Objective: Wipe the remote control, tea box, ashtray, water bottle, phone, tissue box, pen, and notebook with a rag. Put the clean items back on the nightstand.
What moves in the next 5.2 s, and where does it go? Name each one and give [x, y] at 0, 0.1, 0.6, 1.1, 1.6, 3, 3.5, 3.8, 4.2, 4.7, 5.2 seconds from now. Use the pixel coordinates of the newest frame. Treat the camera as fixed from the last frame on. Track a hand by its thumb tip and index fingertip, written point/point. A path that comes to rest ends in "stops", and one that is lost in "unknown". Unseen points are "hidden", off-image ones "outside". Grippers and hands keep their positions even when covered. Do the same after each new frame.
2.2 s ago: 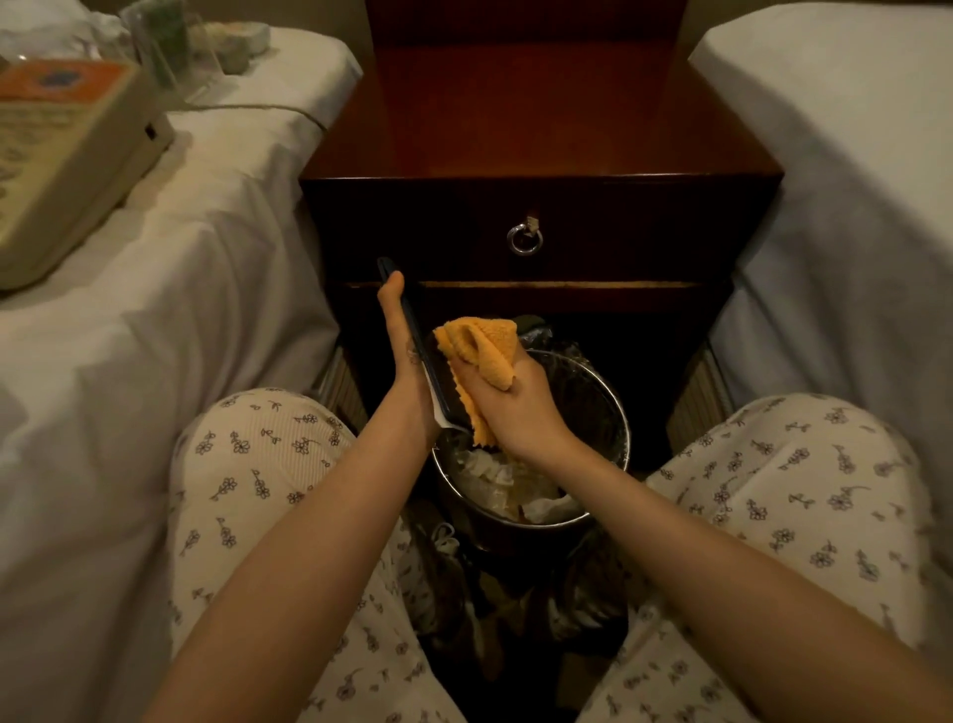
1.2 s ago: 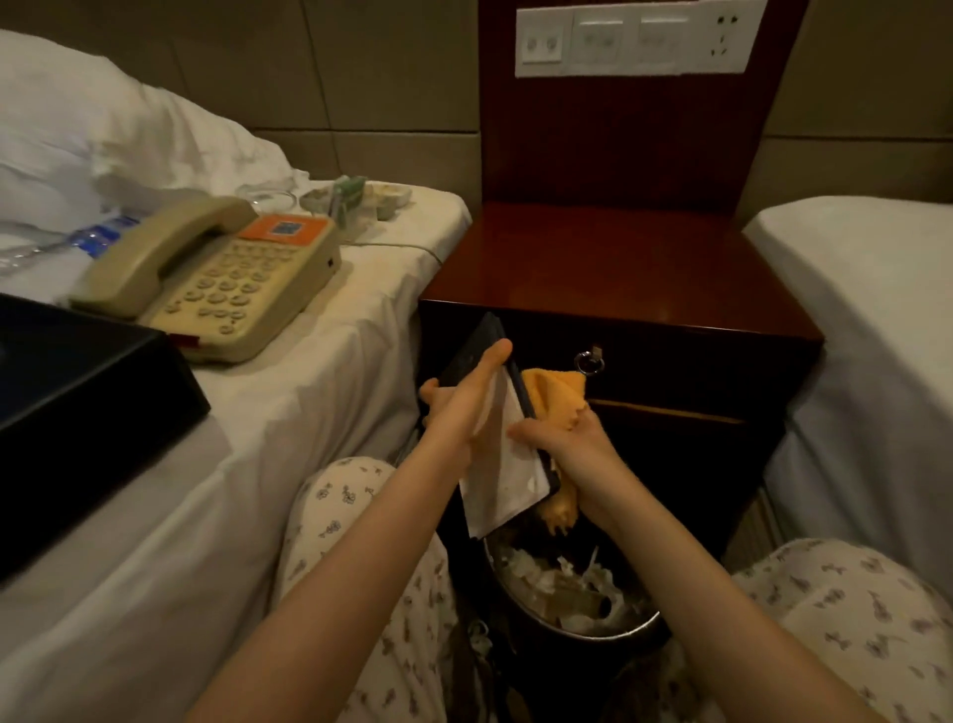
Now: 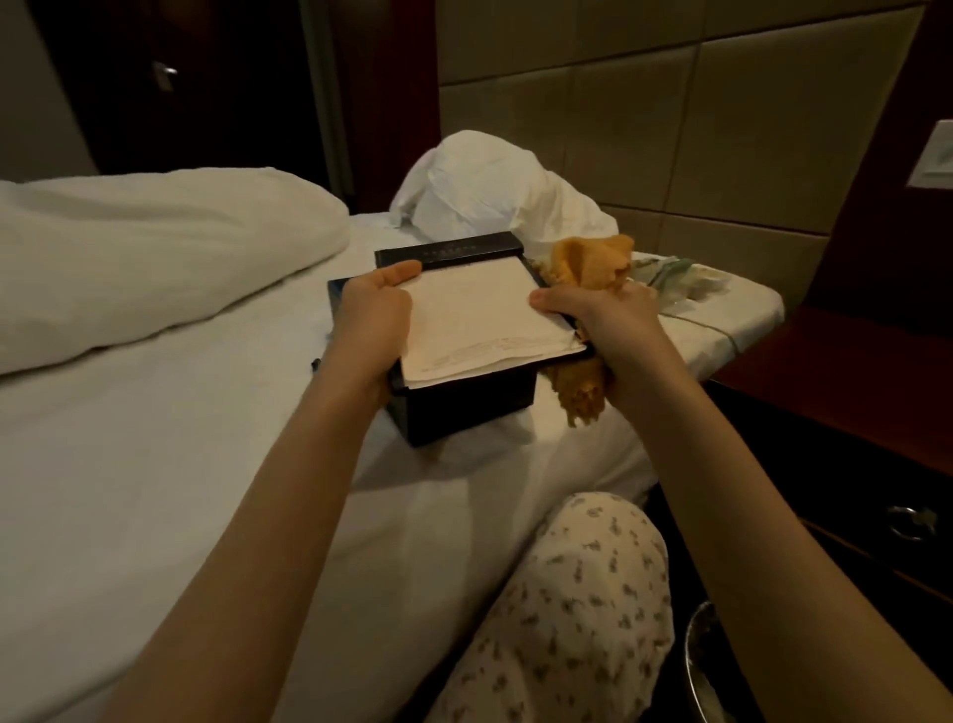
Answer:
orange cleaning rag: [585, 276] [524, 277] [295, 375] [319, 381] [468, 383] [876, 538] outside outside outside outside outside
notepad in black holder: [469, 313] [417, 319] [256, 401] [282, 434] [234, 441] stops
left hand: [392, 293]/[414, 258] [332, 304]/[352, 268] [128, 396]/[162, 364] [176, 440]/[178, 402] [418, 312]/[412, 311] [834, 450]/[849, 458] [909, 436]/outside outside outside outside outside
right hand: [527, 299]/[541, 295] [469, 305]/[477, 300] [278, 393]/[290, 386] [294, 387]/[310, 400] [465, 314]/[471, 311] [885, 588]/[873, 545] outside outside outside outside unknown

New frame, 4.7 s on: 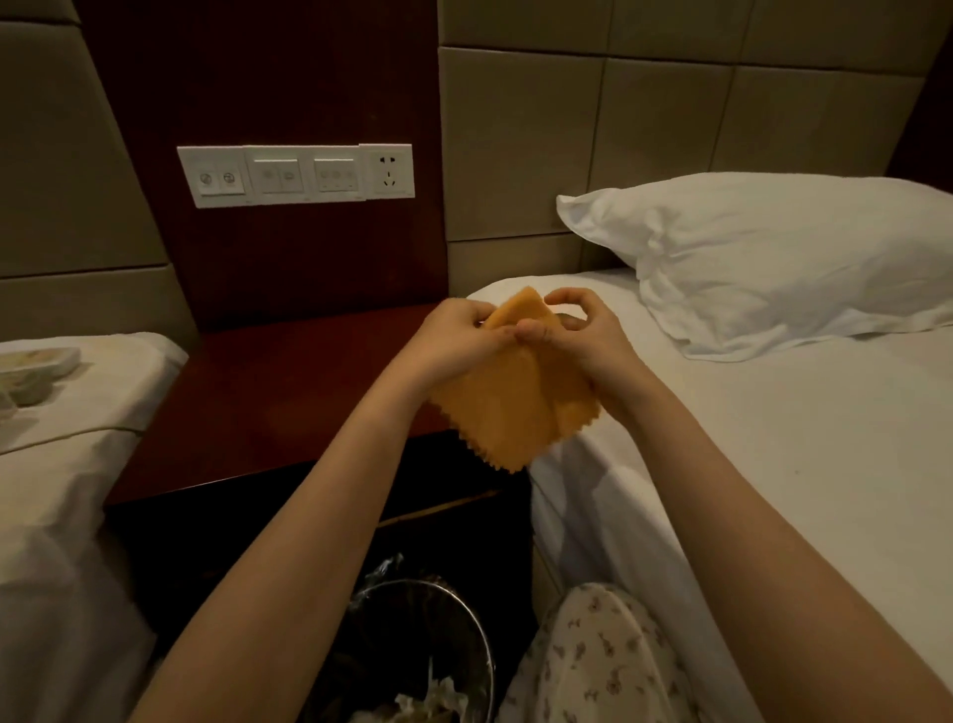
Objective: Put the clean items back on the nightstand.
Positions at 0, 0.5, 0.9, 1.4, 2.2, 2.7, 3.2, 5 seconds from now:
orange cleaning rag: [515, 388] [612, 329] [646, 364] [673, 362] stops
beige corded telephone: outside outside outside outside outside outside outside [261, 337]
left hand: [528, 319]/[516, 339] [577, 303]/[572, 326] [601, 367]/[575, 352] [517, 348]/[502, 330] outside outside outside [177, 343]/[177, 354]
right hand: [514, 314]/[537, 295] [650, 323]/[666, 308] [691, 351]/[704, 329] [561, 323]/[555, 304] [113, 441]/[90, 431] outside outside [317, 317]/[312, 314]

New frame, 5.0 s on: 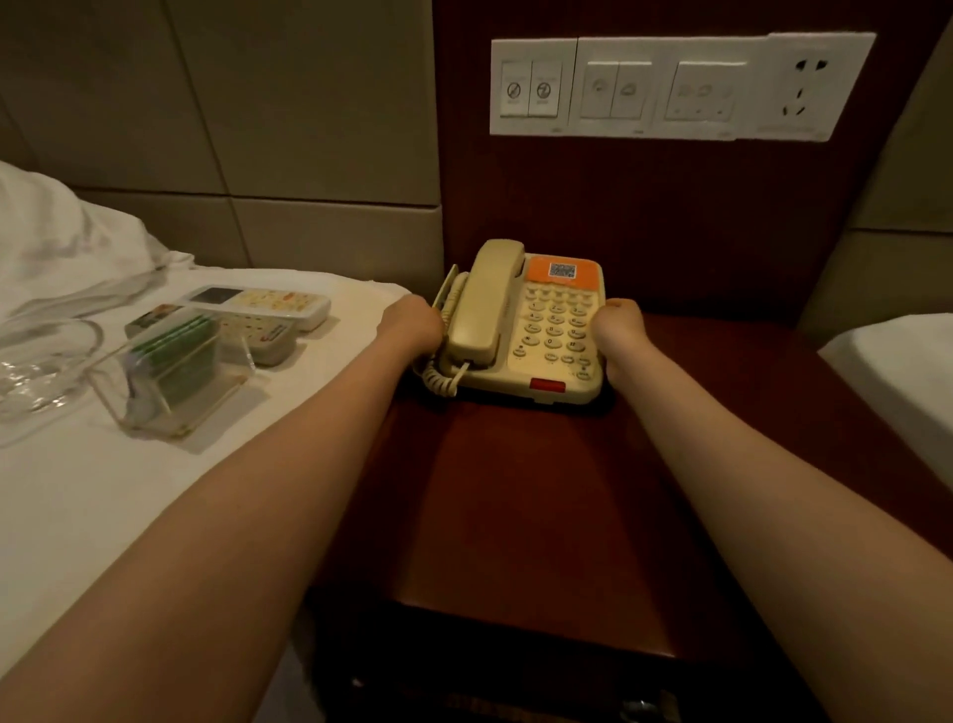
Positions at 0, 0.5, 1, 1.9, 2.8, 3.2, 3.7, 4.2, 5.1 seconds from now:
black tissue box: hidden hidden hidden hidden hidden hidden outside [894, 555] [713, 345]
left hand: [427, 312]/[422, 323] [421, 342]/[415, 345] [325, 415]/[362, 390] unknown
right hand: [605, 315]/[593, 307] [601, 309]/[591, 303] [547, 354]/[533, 321] unknown

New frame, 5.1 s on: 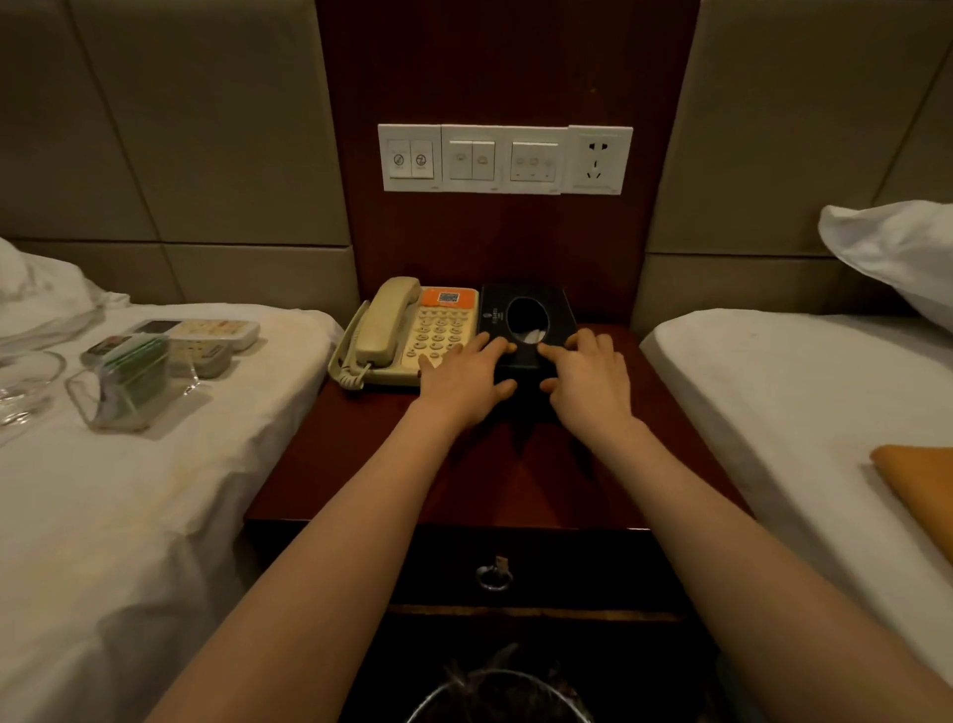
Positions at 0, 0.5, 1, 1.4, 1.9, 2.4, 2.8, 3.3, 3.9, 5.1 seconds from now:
black pen: hidden hidden hidden hidden hidden hidden hidden hidden outside [556, 390]
left hand: [514, 378]/[510, 342] [504, 370]/[507, 323] [384, 431]/[366, 385] [131, 497]/[106, 443] outside unknown
right hand: [545, 374]/[542, 331] [545, 367]/[545, 318] [441, 387]/[442, 345] [264, 462]/[241, 438] outside unknown

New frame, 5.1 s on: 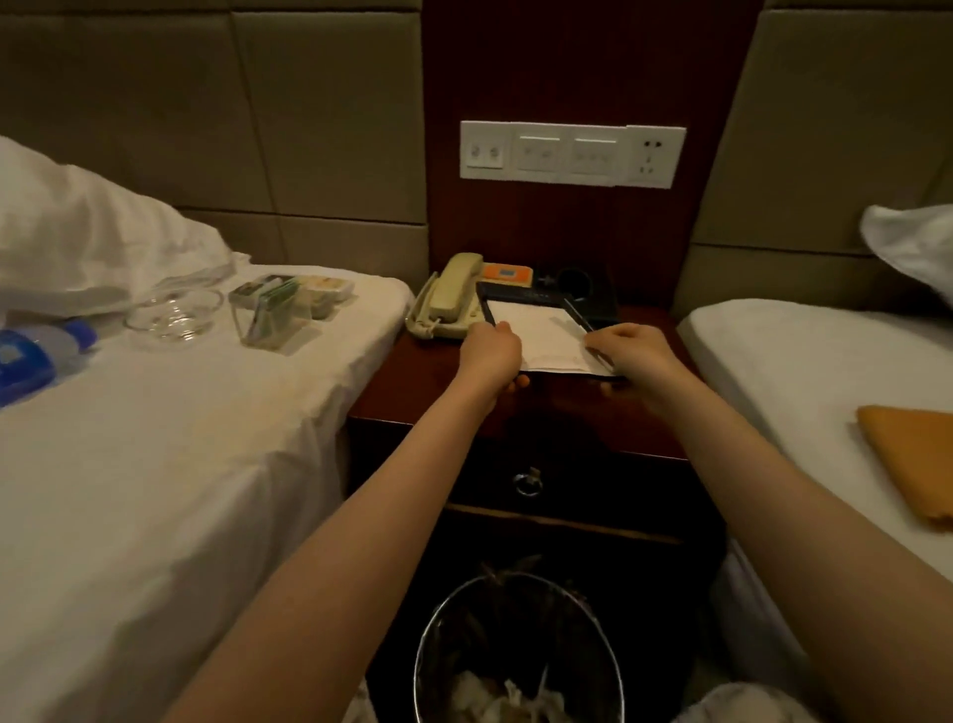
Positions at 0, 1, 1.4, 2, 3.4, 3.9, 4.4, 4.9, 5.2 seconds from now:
notepad in black holder: [543, 337] [664, 342] [649, 335] [640, 324] stops
black pen: [588, 331] [709, 326] [682, 320] [655, 323] [646, 325] stops
blue-label water bottle: [33, 358] [33, 358] [33, 358] [33, 358] [33, 358] [33, 358] outside [92, 347] [212, 303]
left hand: [499, 325]/[497, 329] [673, 357]/[644, 327] [627, 356]/[635, 355] [638, 344]/[643, 345] [275, 300]/[285, 287] [38, 369]/outside outside [96, 376]/[67, 352] [216, 328]/[204, 307]
right hand: [583, 337]/[587, 343] [714, 339]/[712, 336] [704, 342]/[700, 322] [663, 326]/[662, 317] [369, 294]/[361, 294] [171, 336]/[150, 335] [64, 386]/[77, 388] [55, 331]/[83, 355] [178, 291]/[221, 300]

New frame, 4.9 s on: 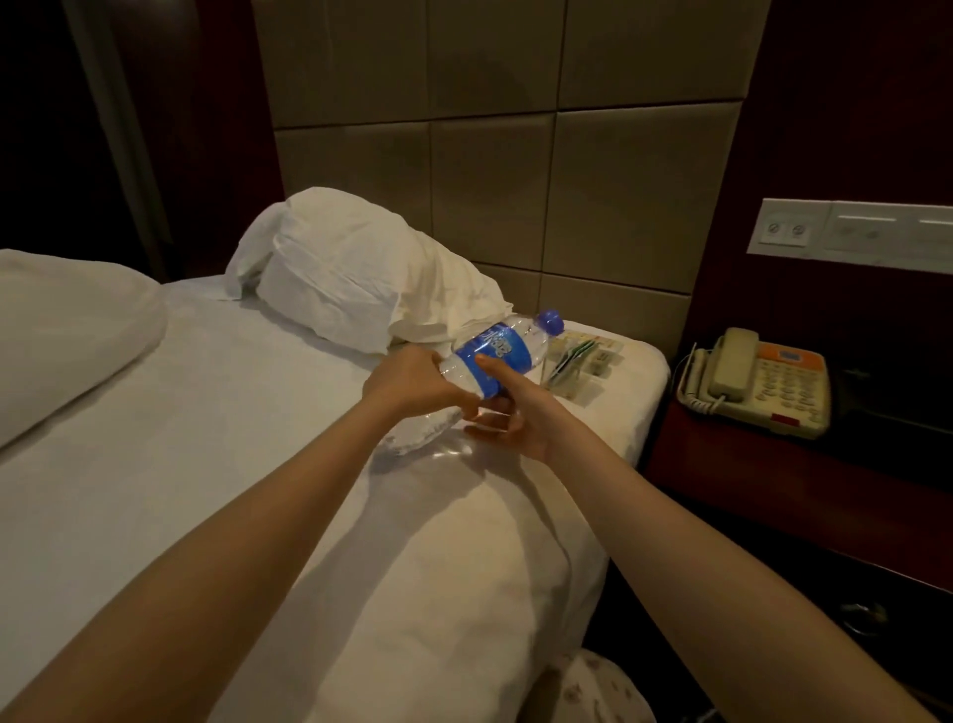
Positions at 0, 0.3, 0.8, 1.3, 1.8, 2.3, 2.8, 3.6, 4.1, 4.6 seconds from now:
blue-label water bottle: [469, 376] [573, 356] [783, 390] outside outside outside outside outside hidden hidden
left hand: [481, 402]/[458, 378] [587, 382]/[562, 358] [795, 430]/[774, 401] outside outside outside outside [651, 356]/[648, 340] [508, 360]/[501, 363] [480, 357]/[474, 368]
right hand: [469, 363]/[466, 382] [565, 345]/[575, 355] [760, 376]/[773, 376] outside outside outside outside [722, 376]/[736, 380] [574, 382]/[593, 358] [544, 374]/[563, 339]

